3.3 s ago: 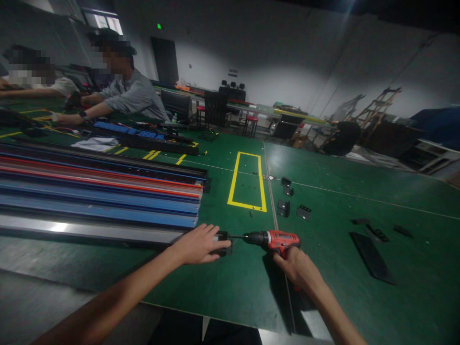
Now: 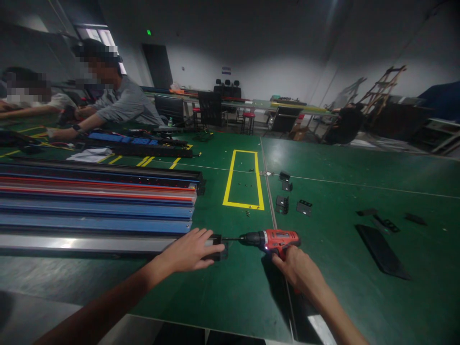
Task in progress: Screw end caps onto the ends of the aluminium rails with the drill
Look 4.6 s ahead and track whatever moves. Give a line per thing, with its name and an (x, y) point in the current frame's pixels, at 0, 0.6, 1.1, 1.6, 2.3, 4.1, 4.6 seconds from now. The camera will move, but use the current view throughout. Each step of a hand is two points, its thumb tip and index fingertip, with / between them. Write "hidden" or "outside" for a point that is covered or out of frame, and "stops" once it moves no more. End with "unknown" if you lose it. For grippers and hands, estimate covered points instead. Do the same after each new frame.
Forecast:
left hand: (212, 259)/(222, 247) (212, 259)/(222, 247) (211, 260)/(223, 248) (211, 260)/(223, 247) (212, 259)/(223, 247) outside/(259, 337) (207, 259)/(223, 245)

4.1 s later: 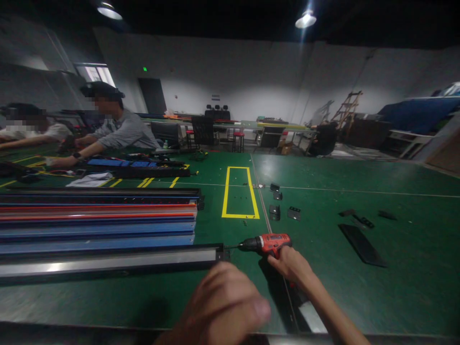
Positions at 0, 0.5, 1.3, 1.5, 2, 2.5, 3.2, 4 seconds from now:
left hand: (249, 333)/(260, 298) (211, 268)/(226, 252) stops

